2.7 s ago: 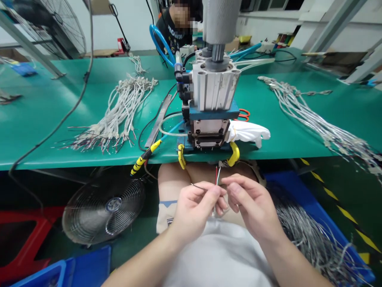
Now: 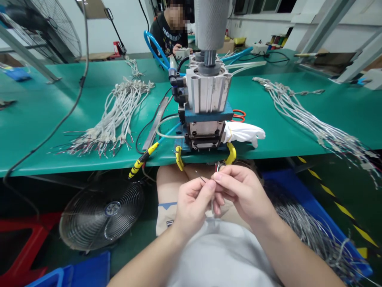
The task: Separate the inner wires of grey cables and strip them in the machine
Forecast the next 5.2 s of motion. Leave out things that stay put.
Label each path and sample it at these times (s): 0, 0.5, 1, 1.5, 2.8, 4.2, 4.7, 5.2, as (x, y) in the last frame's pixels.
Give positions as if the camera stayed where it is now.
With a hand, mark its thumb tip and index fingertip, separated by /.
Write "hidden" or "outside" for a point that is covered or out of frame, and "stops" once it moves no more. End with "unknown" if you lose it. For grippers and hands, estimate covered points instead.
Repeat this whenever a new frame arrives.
grey cable with coloured inner wires: (213, 203) (208, 192) (208, 187) (204, 179) (199, 180) (200, 178) (210, 182) (213, 187)
left hand: (214, 182)/(218, 198) (209, 163)/(214, 181) (211, 171)/(213, 187) (208, 161)/(210, 178) (198, 142)/(204, 153) (198, 144)/(204, 154) (211, 169)/(218, 178) (216, 178)/(222, 191)
right hand: (213, 174)/(218, 187) (207, 158)/(216, 177) (206, 161)/(215, 172) (202, 156)/(215, 168) (210, 177)/(210, 166) (209, 177)/(210, 166) unknown

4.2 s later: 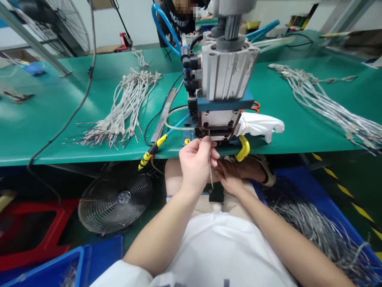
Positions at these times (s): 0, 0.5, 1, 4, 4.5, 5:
grey cable with coloured inner wires: (211, 171) (222, 177) (226, 182) (194, 197) (290, 140) (331, 99)
left hand: (209, 136)/(215, 147) (224, 162)/(230, 173) (230, 172)/(235, 186) unknown

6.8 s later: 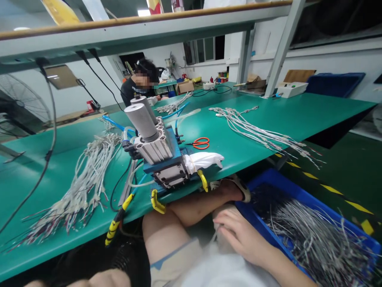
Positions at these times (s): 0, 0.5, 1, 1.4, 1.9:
grey cable with coloured inner wires: (214, 238) (181, 261) outside (146, 265) (172, 247)
right hand: (221, 228)/(214, 223) (215, 162)/(215, 161) (214, 161)/(214, 155) (216, 163)/(214, 158) (218, 160)/(216, 157)

